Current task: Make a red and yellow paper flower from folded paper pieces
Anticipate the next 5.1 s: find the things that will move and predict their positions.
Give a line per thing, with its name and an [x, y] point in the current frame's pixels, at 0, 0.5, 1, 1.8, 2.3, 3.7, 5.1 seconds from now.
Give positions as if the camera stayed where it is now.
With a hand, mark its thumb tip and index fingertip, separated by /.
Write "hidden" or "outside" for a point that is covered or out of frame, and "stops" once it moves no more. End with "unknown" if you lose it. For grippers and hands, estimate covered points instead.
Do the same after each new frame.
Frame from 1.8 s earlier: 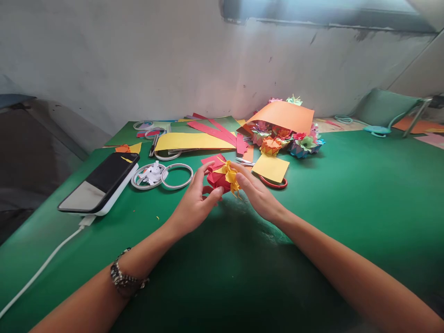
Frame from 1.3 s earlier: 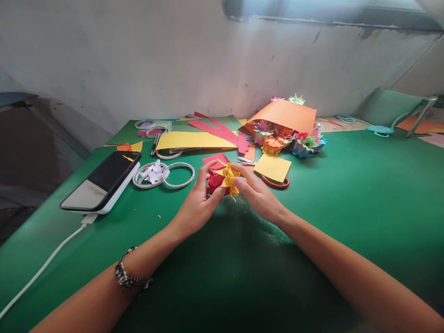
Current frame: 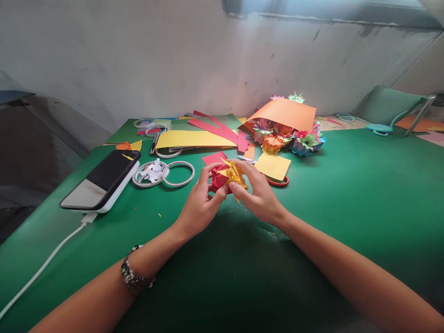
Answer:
red and yellow paper flower: [228, 178] [230, 188] [232, 188] [235, 189] [234, 186] [233, 191] [225, 189]
left hand: [228, 183]/[223, 167] [229, 184]/[227, 173] [236, 191]/[231, 178] [237, 190]/[231, 180] [239, 192]/[232, 182] [232, 187]/[233, 176] [221, 175]/[220, 173]
right hand: [229, 183]/[225, 165] [236, 199]/[222, 177] [234, 201]/[222, 182] [235, 193]/[225, 176] [235, 188]/[227, 171] [240, 192]/[229, 178] [232, 185]/[218, 159]

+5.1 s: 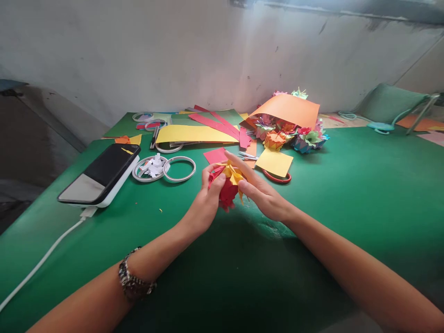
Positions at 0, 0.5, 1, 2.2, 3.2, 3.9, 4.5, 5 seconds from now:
red and yellow paper flower: [228, 184] [227, 184] [227, 183] [225, 177] [224, 174] [226, 174] [232, 181] [235, 180]
left hand: [224, 170]/[223, 169] [221, 167]/[224, 169] [219, 169]/[228, 174] [228, 175]/[223, 169] [227, 175]/[222, 161] [214, 163]/[223, 162] [226, 177]/[230, 160] [229, 181]/[231, 159]
right hand: [237, 181]/[222, 153] [237, 185]/[220, 163] [238, 183]/[224, 177] [237, 177]/[235, 180] [234, 182]/[229, 185] [229, 197]/[225, 192] [234, 183]/[225, 162] [236, 183]/[228, 164]

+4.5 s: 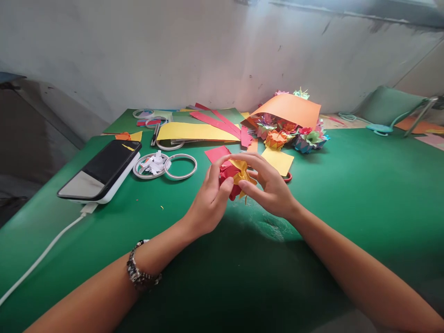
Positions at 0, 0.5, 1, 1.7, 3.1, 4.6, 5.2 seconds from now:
red and yellow paper flower: [235, 179] [238, 178] [236, 178] [238, 183] [241, 205] [240, 204] [243, 207]
left hand: [229, 175]/[232, 158] [231, 179]/[233, 157] [234, 180]/[233, 154] [233, 182]/[236, 155] [234, 194]/[248, 182] [239, 180]/[248, 177] [246, 185]/[252, 177]
right hand: [237, 181]/[228, 160] [238, 181]/[232, 162] [241, 182]/[231, 172] [254, 177]/[242, 168] [253, 194]/[249, 180] [245, 190]/[241, 191] [249, 193]/[246, 196]

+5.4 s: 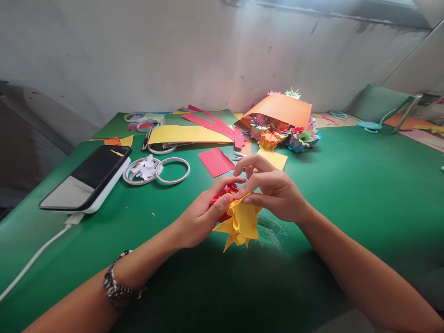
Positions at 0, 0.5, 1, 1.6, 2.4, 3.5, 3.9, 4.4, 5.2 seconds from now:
red and yellow paper flower: [234, 214] [236, 211] [228, 201] [228, 215] [232, 217] [226, 195] [223, 194] [225, 198] [223, 203]
left hand: [238, 192]/[247, 183] [233, 191]/[245, 178] [222, 178]/[230, 181] [229, 191]/[239, 199] [233, 195]/[242, 200] [228, 181]/[235, 195] [229, 180]/[236, 191] [227, 176]/[236, 185] [223, 180]/[239, 185]
right hand: [241, 197]/[239, 203] [244, 191]/[242, 198] [239, 188]/[226, 191] [232, 204]/[230, 203] [234, 201]/[234, 204] [240, 188]/[229, 187] [238, 191]/[227, 192] [235, 194]/[224, 190] [231, 199]/[224, 197]

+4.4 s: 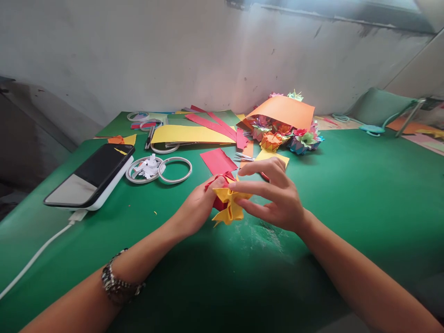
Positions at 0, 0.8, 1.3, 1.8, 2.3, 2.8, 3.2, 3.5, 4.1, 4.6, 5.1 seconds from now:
left hand: [230, 176]/[238, 186] [226, 180]/[241, 185] [225, 182]/[240, 186] [221, 178]/[237, 176] [222, 175]/[237, 188] [232, 182]/[242, 178] [233, 189]/[240, 174] [233, 190]/[241, 175] [243, 195]/[240, 180] [240, 199]/[241, 186] [244, 215]/[242, 178]
right hand: [237, 194]/[227, 190] [234, 199]/[227, 197] [231, 200]/[226, 194] [234, 195]/[229, 190] [229, 213]/[224, 199] [234, 195]/[238, 205] [240, 189]/[242, 198] [237, 189]/[240, 198] [243, 181]/[235, 176] [238, 195]/[228, 196] [242, 194]/[235, 197]

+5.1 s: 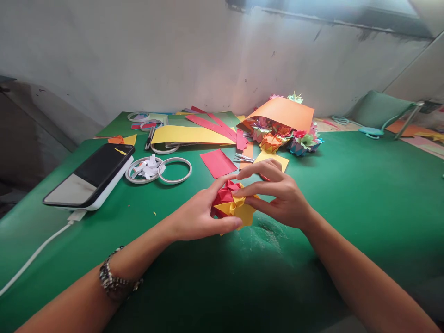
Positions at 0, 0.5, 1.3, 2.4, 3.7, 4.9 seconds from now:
red and yellow paper flower: [232, 203] [233, 198] [235, 184] [237, 183] [232, 193] [234, 193]
left hand: [243, 216]/[242, 179] [236, 189]/[238, 170] [231, 176]/[234, 175] [234, 179]/[237, 167] [234, 187]/[234, 182] [238, 192]/[235, 181]
right hand: [242, 195]/[235, 198] [246, 184]/[237, 185] [231, 191]/[224, 161] [240, 189]/[226, 161] [243, 184]/[245, 194] [236, 184]/[233, 187]

